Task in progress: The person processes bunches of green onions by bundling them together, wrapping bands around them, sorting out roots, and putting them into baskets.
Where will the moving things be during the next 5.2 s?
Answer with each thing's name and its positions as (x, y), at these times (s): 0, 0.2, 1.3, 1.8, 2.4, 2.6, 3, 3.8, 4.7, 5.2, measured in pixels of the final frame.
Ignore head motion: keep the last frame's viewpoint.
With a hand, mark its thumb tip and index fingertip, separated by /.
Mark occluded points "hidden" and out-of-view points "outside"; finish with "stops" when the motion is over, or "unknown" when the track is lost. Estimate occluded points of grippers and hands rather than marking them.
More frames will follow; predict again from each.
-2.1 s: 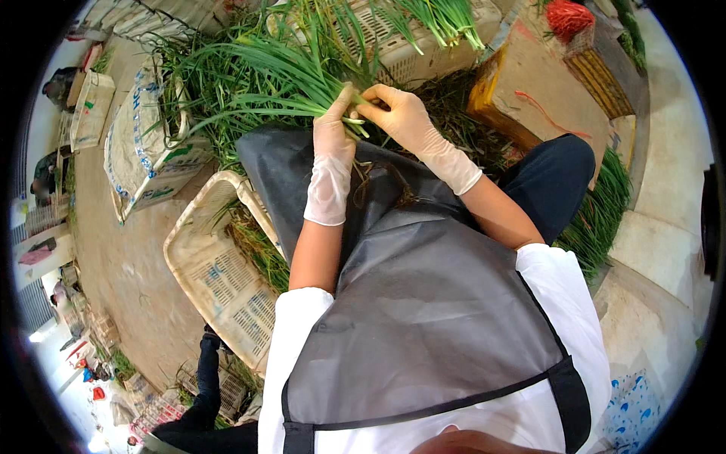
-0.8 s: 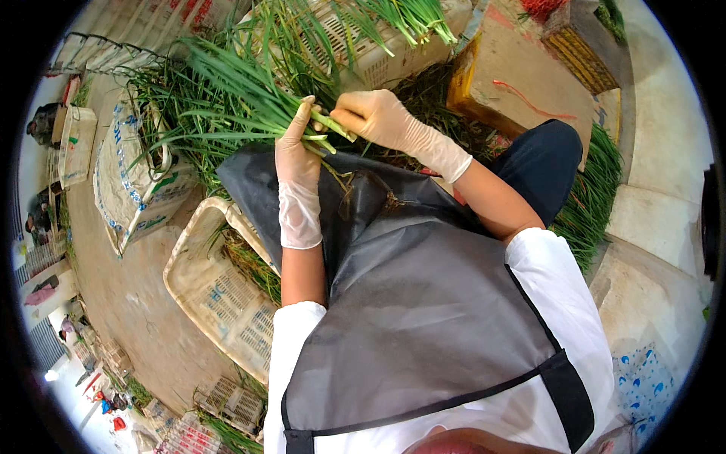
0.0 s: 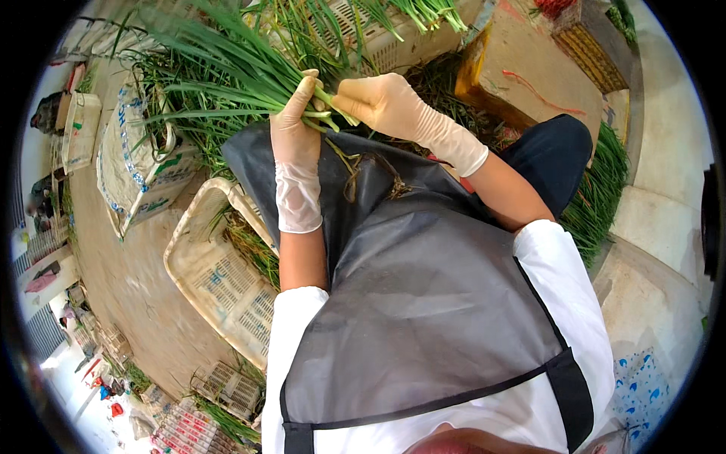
large bunch of green onions: (259, 79) (263, 81) (262, 62) (243, 78) (214, 97) (243, 80) (302, 56) (275, 103) (241, 66) (313, 51)
left hand: (305, 80)/(311, 72) (309, 87)/(316, 73) (296, 71)/(302, 71) (270, 86)/(275, 79) (246, 95)/(253, 94) (289, 83)/(294, 84) (343, 65)/(350, 61) (282, 155)/(294, 154) (277, 91)/(281, 77) (356, 72)/(355, 70)
right hand: (341, 105)/(348, 99) (341, 96)/(344, 103) (374, 42)/(383, 46) (336, 47)/(356, 44) (416, 19)/(427, 20) (408, 28)/(412, 30) (372, 64)/(370, 77) (345, 10)/(337, 11) (365, 53)/(381, 59) (372, 78)/(375, 83)

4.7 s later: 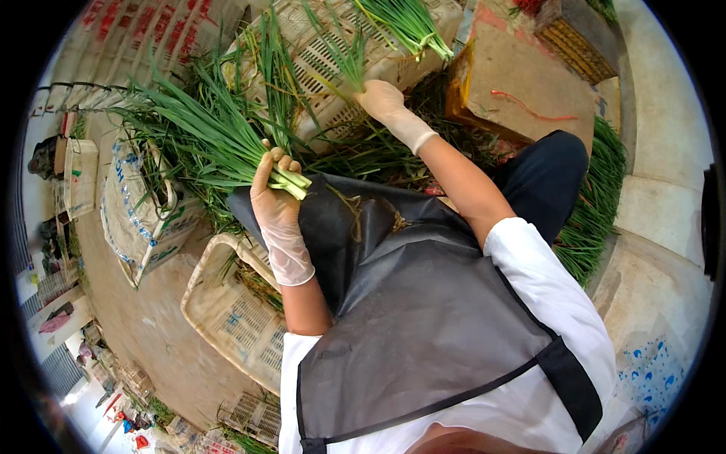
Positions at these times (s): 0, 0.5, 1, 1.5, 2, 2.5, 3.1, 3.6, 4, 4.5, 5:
large bunch of green onions: (227, 136) (296, 107) (237, 133) (254, 125) (258, 126) (219, 127) (243, 125) (262, 127) (274, 114) (299, 104) (304, 122)
small bunch of trimmed green onions: (406, 23) (406, 23) (406, 23) (372, 8) (386, 22) stops
left hand: (267, 158)/(269, 142) (343, 123)/(341, 121) (282, 139)/(287, 127) (296, 143)/(309, 134) (298, 162)/(305, 149) (268, 144)/(271, 128) (282, 147)/(292, 134) (304, 142)/(310, 133) (322, 132)/(325, 126) (346, 126)/(351, 118) (332, 159)/(338, 148)
right hand: (350, 95)/(366, 98) (359, 130)/(363, 131) (391, 108)/(398, 101) (393, 50)/(404, 51) (629, 39)/(531, 9) (342, 170)/(336, 172) (398, 58)/(410, 61) (397, 53)/(395, 59) (395, 79)/(393, 80) (368, 135)/(372, 127) (348, 137)/(345, 133)

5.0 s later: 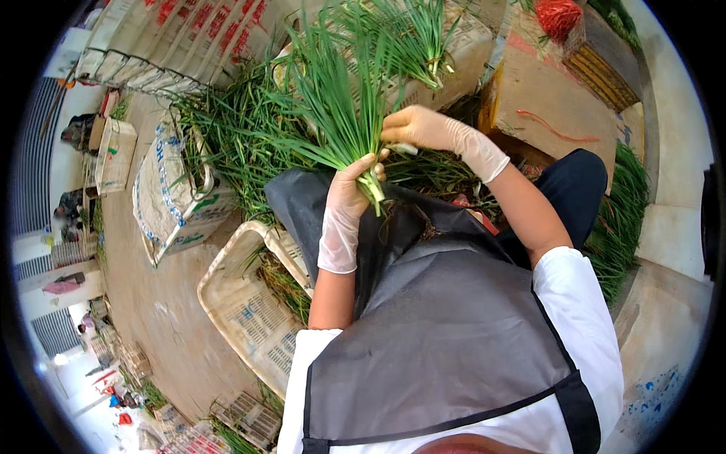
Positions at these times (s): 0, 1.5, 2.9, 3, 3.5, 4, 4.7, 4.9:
large bunch of green onions: (346, 119) (326, 108) (321, 112) (323, 108) (341, 110) (332, 119) (319, 109) (328, 112)
left hand: (368, 156)/(375, 148) (347, 149)/(358, 131) (355, 132)/(362, 127) (361, 127)/(370, 122) (380, 131)/(382, 130) (374, 136)/(375, 135) (354, 137)/(358, 128) (360, 138)/(363, 131)
right hand: (384, 135)/(382, 134) (413, 84)/(425, 75) (415, 76)/(420, 89) (412, 89)/(421, 96) (397, 129)/(396, 132) (398, 140)/(399, 137) (410, 84)/(422, 91) (405, 84)/(407, 92)

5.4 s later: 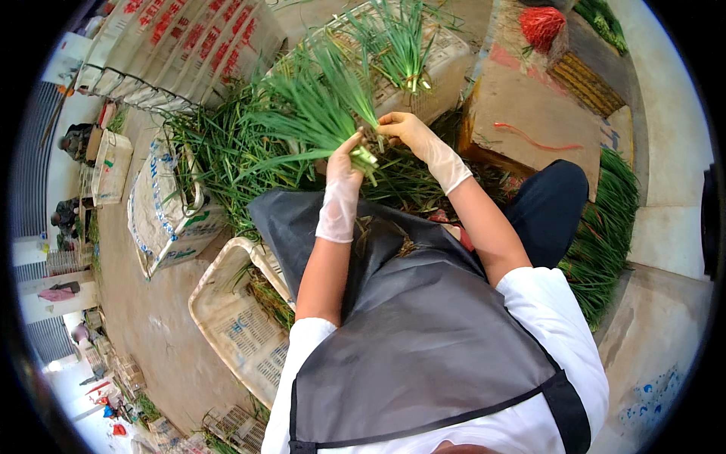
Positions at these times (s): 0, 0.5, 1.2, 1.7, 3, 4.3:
large bunch of green onions: (318, 119) (321, 109) (330, 127) (334, 118) (271, 131) (303, 111)
left hand: (356, 134)/(360, 130) (352, 131)/(353, 129) (367, 149)/(371, 147) (370, 148)/(371, 146) (311, 163)/(319, 151) (333, 133)/(337, 131)
right hand: (378, 129)/(377, 127) (386, 133)/(384, 136) (393, 145)/(385, 154) (401, 150)/(396, 159) (413, 90)/(423, 100) (376, 161)/(383, 151)

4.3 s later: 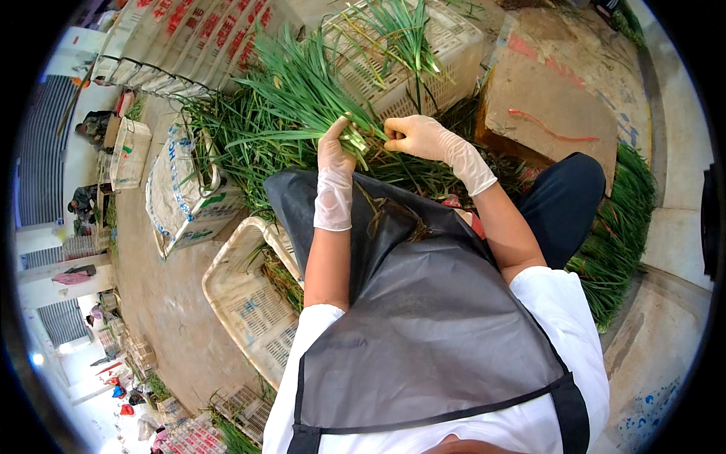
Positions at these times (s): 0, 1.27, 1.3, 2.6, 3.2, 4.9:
large bunch of green onions: (312, 96) (320, 111) (320, 111) (320, 115) (314, 93) (282, 159)
left hand: (342, 117)/(347, 116) (356, 133)/(355, 131) (354, 131)/(353, 129) (356, 139)/(360, 132) (352, 102)/(351, 101) (347, 153)/(352, 154)
right hand: (384, 145)/(392, 135) (370, 136)/(375, 134) (375, 133)/(378, 134) (420, 51)/(416, 54) (388, 114)/(386, 112) (546, 430)/(553, 406)

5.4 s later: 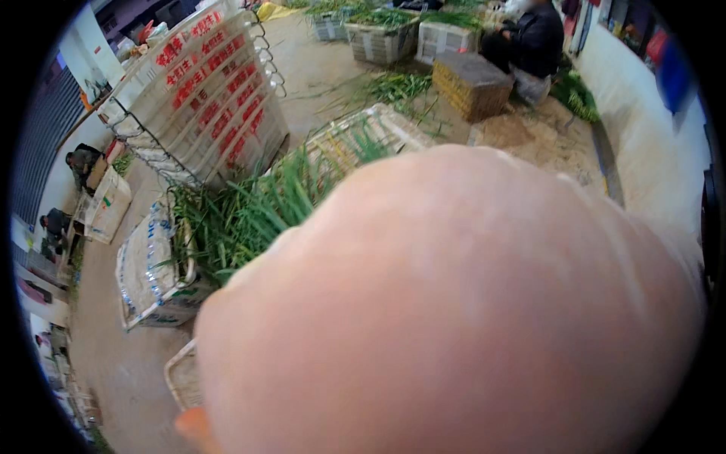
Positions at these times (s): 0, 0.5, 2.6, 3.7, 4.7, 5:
large bunch of green onions: (284, 204) hidden (299, 234) (309, 236) (317, 231) (301, 239)
small bunch of trimmed green onions: (369, 145) (369, 145) (369, 145) (369, 145) (369, 145) (324, 190)
left hand: (345, 268)/(350, 271) (340, 268)/(345, 273) (342, 274)/(348, 266) (350, 267)/(352, 264) (357, 255)/(363, 250) (343, 258)/(349, 253)

